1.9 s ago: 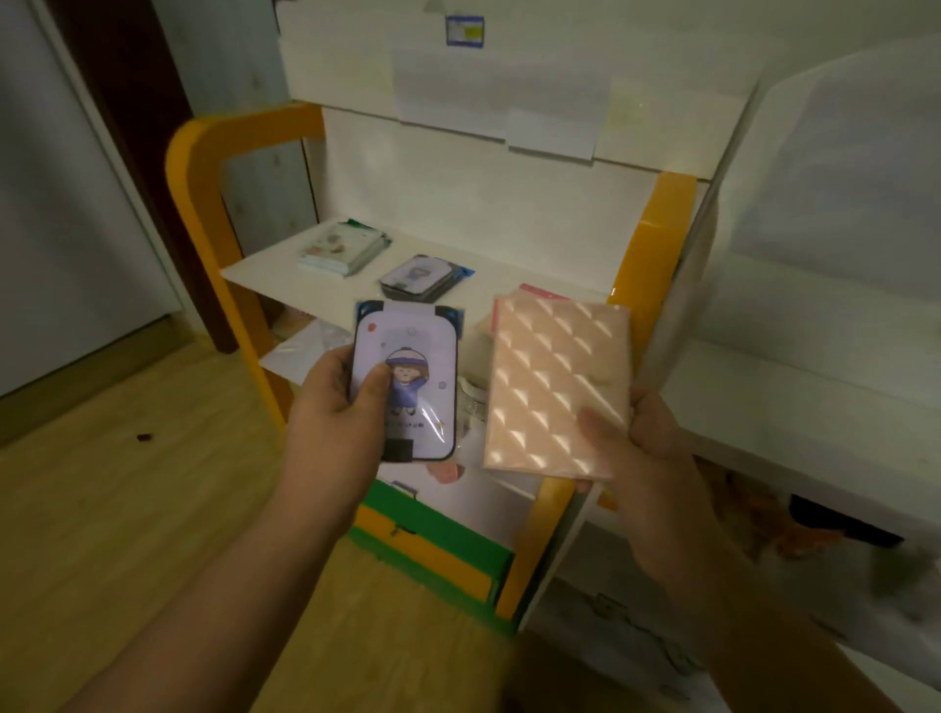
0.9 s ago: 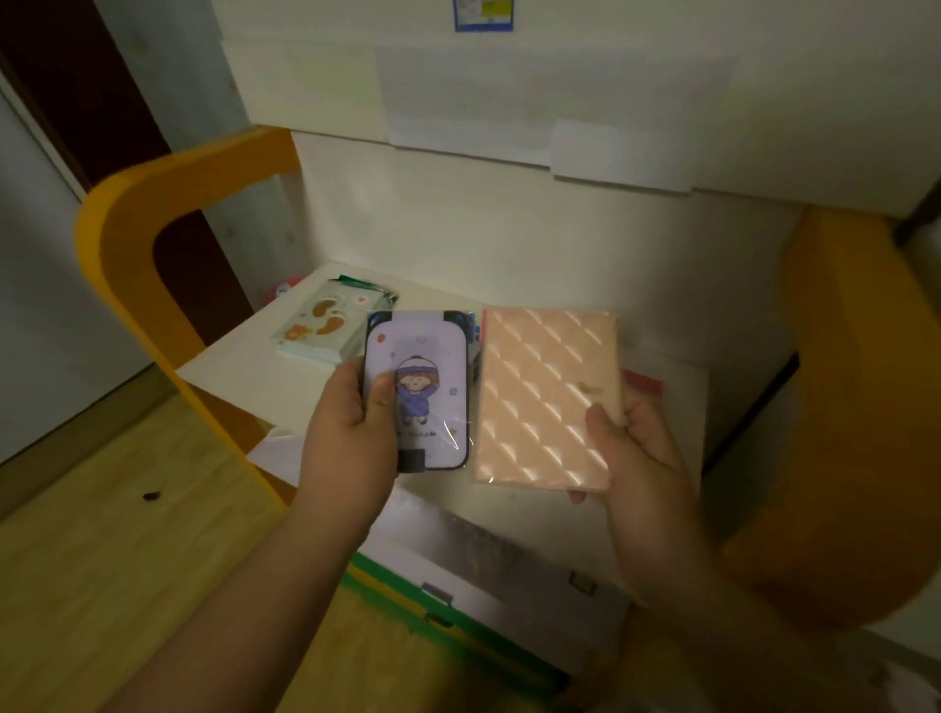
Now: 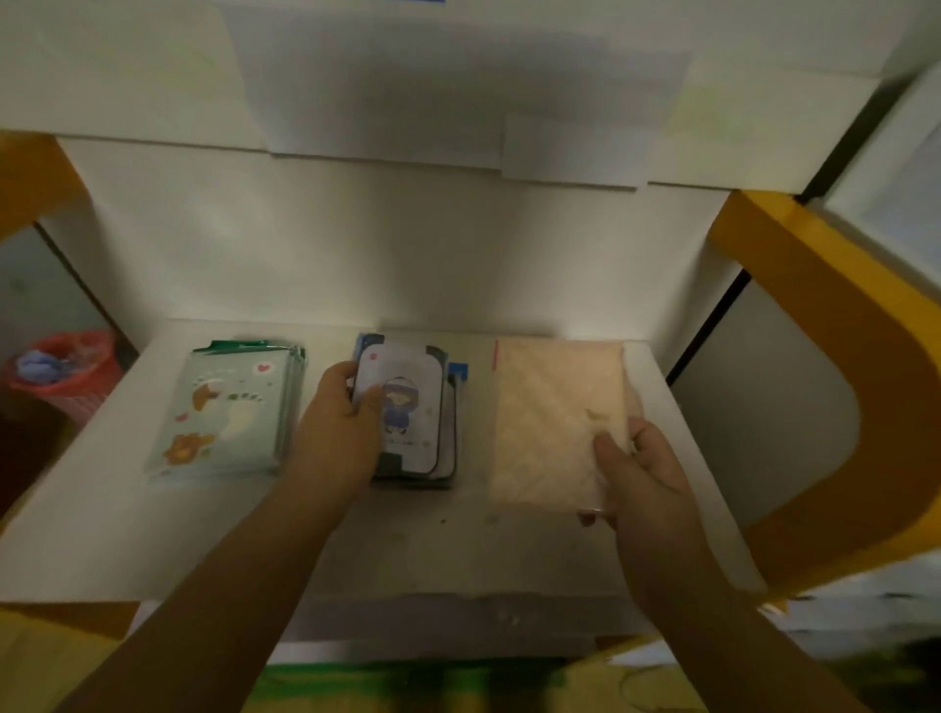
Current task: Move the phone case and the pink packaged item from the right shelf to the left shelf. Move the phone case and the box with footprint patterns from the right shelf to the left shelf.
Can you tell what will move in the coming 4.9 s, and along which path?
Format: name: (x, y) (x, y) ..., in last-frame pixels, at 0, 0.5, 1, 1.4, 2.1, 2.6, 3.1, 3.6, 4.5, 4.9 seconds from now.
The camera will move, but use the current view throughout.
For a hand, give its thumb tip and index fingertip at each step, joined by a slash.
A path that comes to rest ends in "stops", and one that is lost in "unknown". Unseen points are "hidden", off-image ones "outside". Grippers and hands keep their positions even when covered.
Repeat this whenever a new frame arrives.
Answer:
purple cartoon phone case: (398, 407) (409, 412) (416, 413) (404, 407) (404, 407) (404, 407) (404, 407) (404, 407) hidden hidden
pink quilted packaged item: (560, 425) (545, 431) (571, 441) (629, 442) (606, 443) (601, 444) (648, 466) (648, 466) hidden hidden
left hand: (375, 376)/(368, 363) (382, 397)/(370, 383) (394, 417)/(382, 383) (471, 441)/(481, 408) (500, 448)/(501, 429) (524, 455)/(531, 430) (634, 456)/(655, 394) outside outside outside
right hand: (604, 431)/(588, 417) (589, 441)/(579, 425) (611, 452)/(608, 435) (684, 443)/(664, 437) (641, 434)/(660, 439) (632, 449)/(662, 440) (761, 501)/(770, 445) outside outside outside

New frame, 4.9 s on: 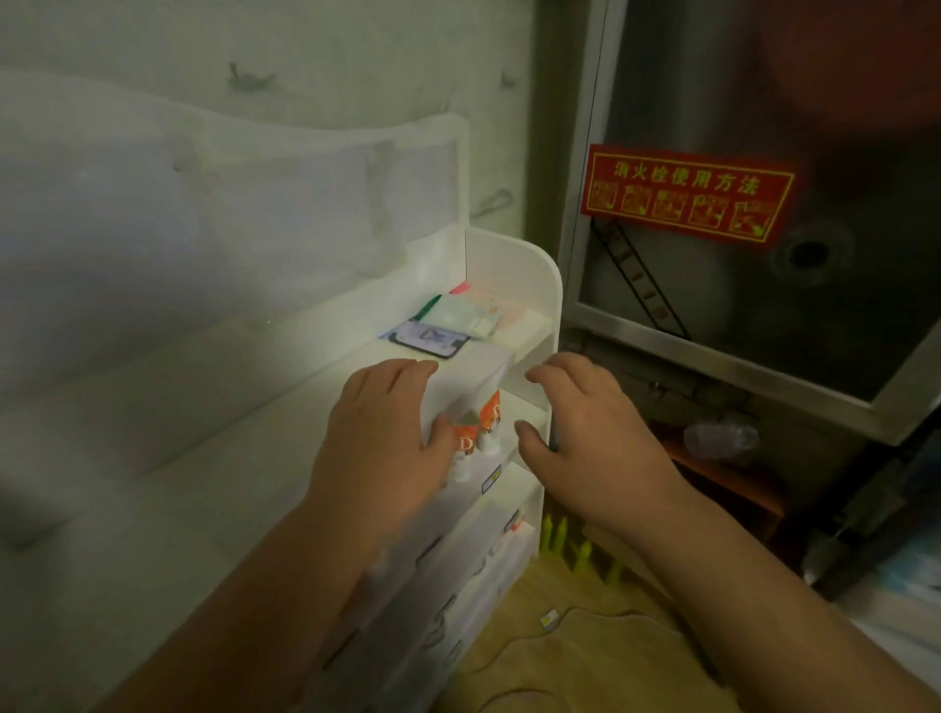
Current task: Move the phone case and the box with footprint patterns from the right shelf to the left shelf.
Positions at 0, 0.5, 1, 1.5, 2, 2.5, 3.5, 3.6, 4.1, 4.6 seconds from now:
purple cartoon phone case: (429, 338) (429, 338) (429, 338) (429, 338) (429, 338) (429, 338) (436, 348) (436, 344) (427, 324) (397, 353)
green footprint box with white cat: (460, 315) (460, 315) (460, 315) (460, 315) (462, 313) (472, 300) (491, 285) (492, 284) (488, 288) (469, 300)
left hand: (451, 408)/(433, 358) (427, 363)/(418, 327) (429, 323)/(416, 300) (437, 315)/(418, 292) (439, 306)/(419, 284) (445, 302)/(418, 294) (462, 340)/(395, 325) (462, 338)/(397, 320) (414, 302)/(407, 307) (388, 338)/(383, 335)
right hand: (517, 421)/(524, 369) (478, 373)/(485, 334) (462, 317)/(461, 290) (463, 326)/(475, 300) (470, 311)/(473, 288) (478, 290)/(472, 282) (502, 275)/(495, 271) (503, 275)/(496, 270) (500, 278)/(492, 273) (480, 291)/(476, 289)

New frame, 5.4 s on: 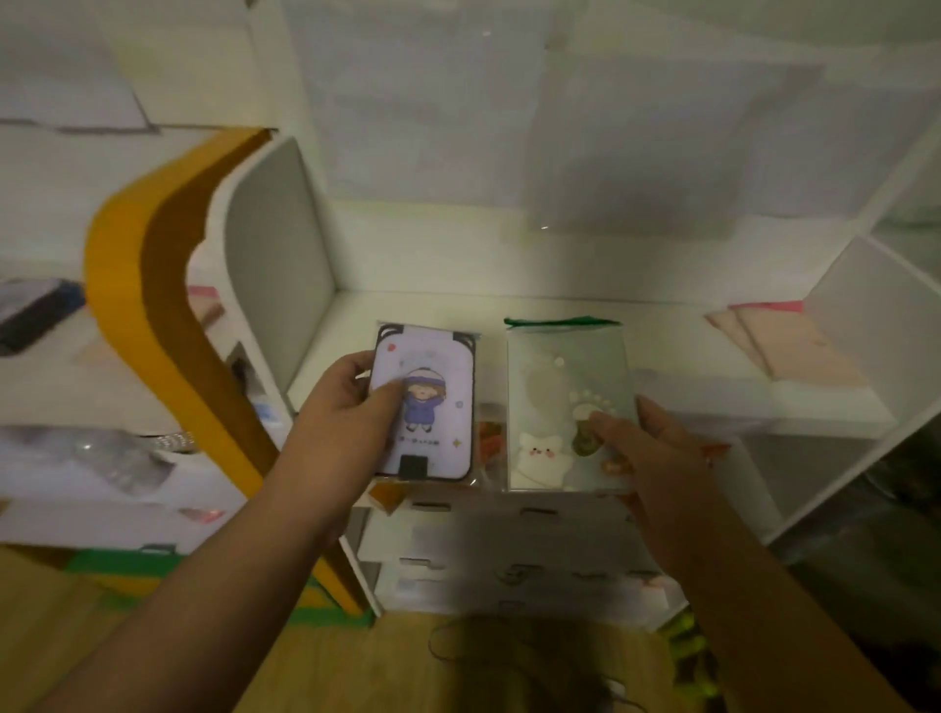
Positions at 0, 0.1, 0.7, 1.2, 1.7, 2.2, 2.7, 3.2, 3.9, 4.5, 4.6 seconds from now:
purple cartoon phone case: (422, 403) (370, 411) (19, 474) outside outside outside outside outside outside stops
green footprint box with white cat: (569, 406) (530, 414) (292, 432) (91, 405) (64, 334) (78, 312) (81, 301) (86, 316) (48, 312) outside outside
left hand: (398, 370)/(401, 354) (341, 381)/(341, 357) outside outside outside outside outside outside outside outside outside
right hand: (587, 412)/(578, 403) (543, 421)/(536, 409) (270, 446)/(261, 428) (32, 394)/(7, 371) outside outside outside outside outside outside outside

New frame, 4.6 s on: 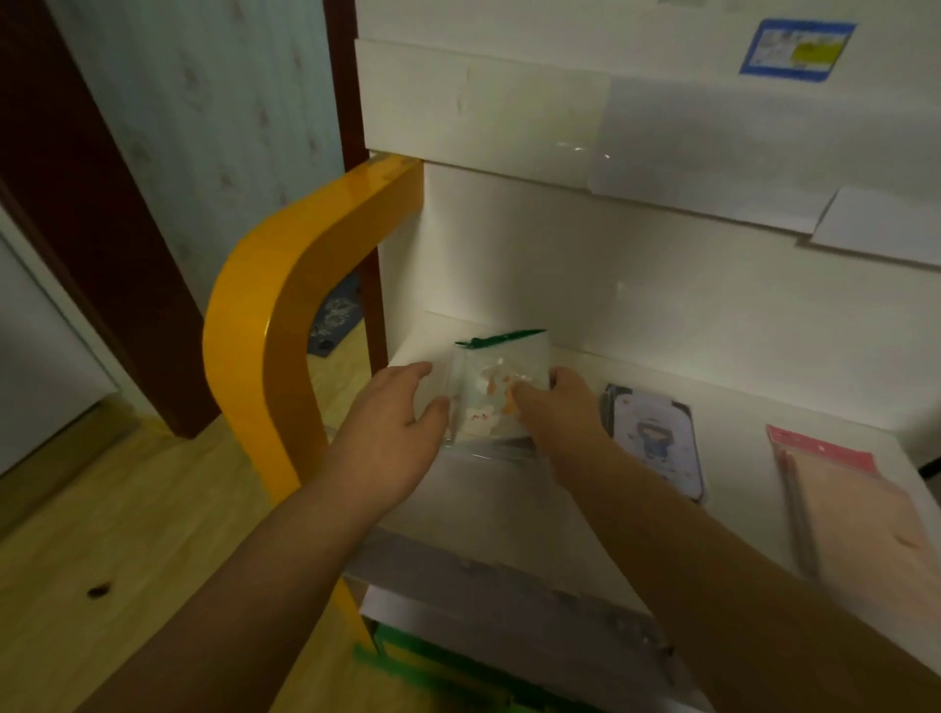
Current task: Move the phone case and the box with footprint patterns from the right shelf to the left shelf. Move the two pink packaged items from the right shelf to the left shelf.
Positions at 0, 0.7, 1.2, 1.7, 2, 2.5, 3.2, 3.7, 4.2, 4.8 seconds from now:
green footprint box with white cat: (498, 387) (487, 392) (458, 383) (458, 383) (458, 383) hidden hidden hidden hidden hidden
left hand: (443, 390)/(429, 354) (473, 384)/(462, 350) (605, 394)/(602, 335) (867, 499)/(868, 408) outside unknown
right hand: (519, 381)/(524, 381) (504, 409)/(536, 374) (696, 442)/(716, 397) outside outside unknown

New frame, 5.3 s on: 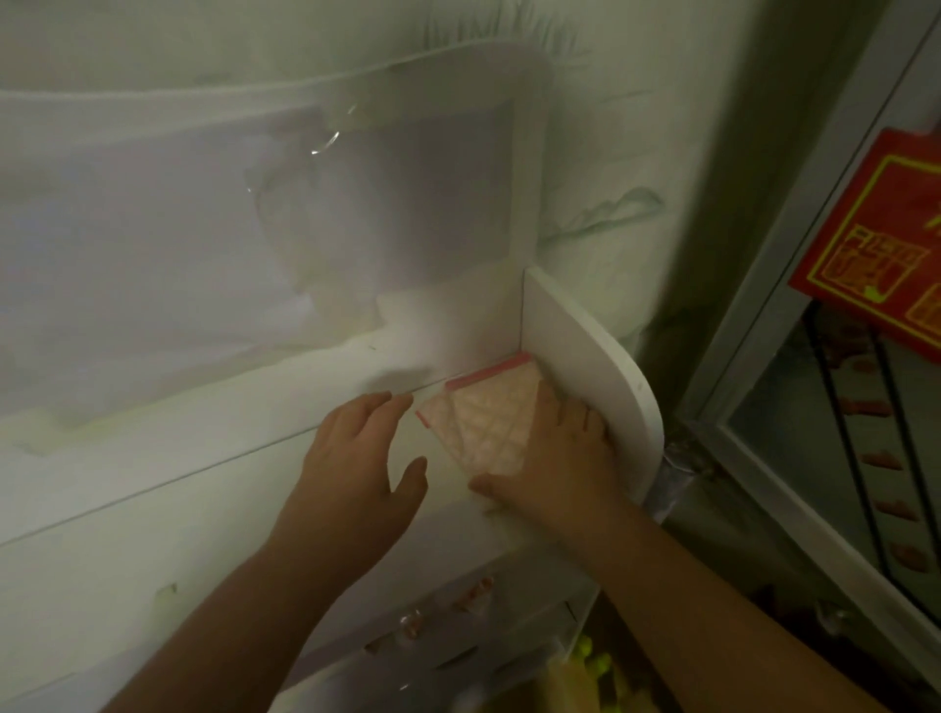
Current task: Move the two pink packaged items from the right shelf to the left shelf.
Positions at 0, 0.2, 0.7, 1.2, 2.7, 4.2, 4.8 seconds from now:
pink quilted packaged item: (500, 419) (501, 433) (516, 425) (540, 425) (443, 424) hidden hidden
pink quilted packaged item: (443, 425) (443, 425) (443, 425) (458, 407) (296, 498) hidden hidden
left hand: (421, 461)/(407, 392) (423, 458)/(409, 392) (448, 429)/(424, 391) (480, 437)/(447, 384) (212, 429)/(255, 445) unknown
right hand: (468, 479)/(547, 374) (488, 445)/(550, 367) (542, 415)/(550, 394) (566, 411)/(574, 391) (482, 420)/(479, 388) unknown

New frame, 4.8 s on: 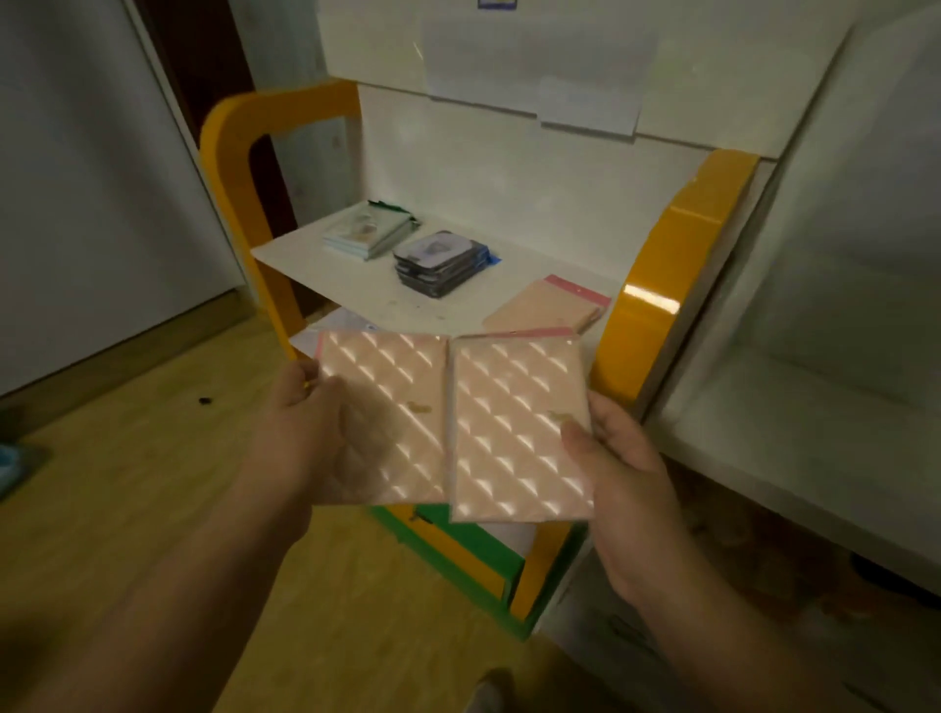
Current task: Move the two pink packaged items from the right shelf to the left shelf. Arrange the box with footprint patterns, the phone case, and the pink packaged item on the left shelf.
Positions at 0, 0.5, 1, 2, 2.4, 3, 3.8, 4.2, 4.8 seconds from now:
pink quilted packaged item: (520, 428) (488, 279) (506, 255) (523, 288) (518, 287) (520, 295) (487, 270) stops
pink quilted packaged item: (382, 418) (380, 294) (439, 249) (531, 304) (509, 278) hidden hidden hidden hidden
stack of green footprint boxes: (370, 238) (370, 238) (370, 238) (370, 238) (370, 238) (370, 238) (370, 238) (368, 236) (370, 209)
left hand: (336, 386)/(351, 374) (349, 266)/(343, 251) (422, 224)/(428, 202) (514, 292)/(530, 281) (500, 272)/(518, 248) (442, 254)/(455, 231) (346, 210)/(352, 199) (355, 221)/(356, 210) (350, 198)/(345, 186)
right hand: (565, 424)/(564, 387) (521, 290)/(526, 265) (541, 274)/(555, 255) (553, 313)/(574, 302) (556, 297)/(579, 296) (540, 307)/(570, 313) (365, 203)/(384, 201) (360, 226)/(376, 224) (367, 199)/(380, 194)

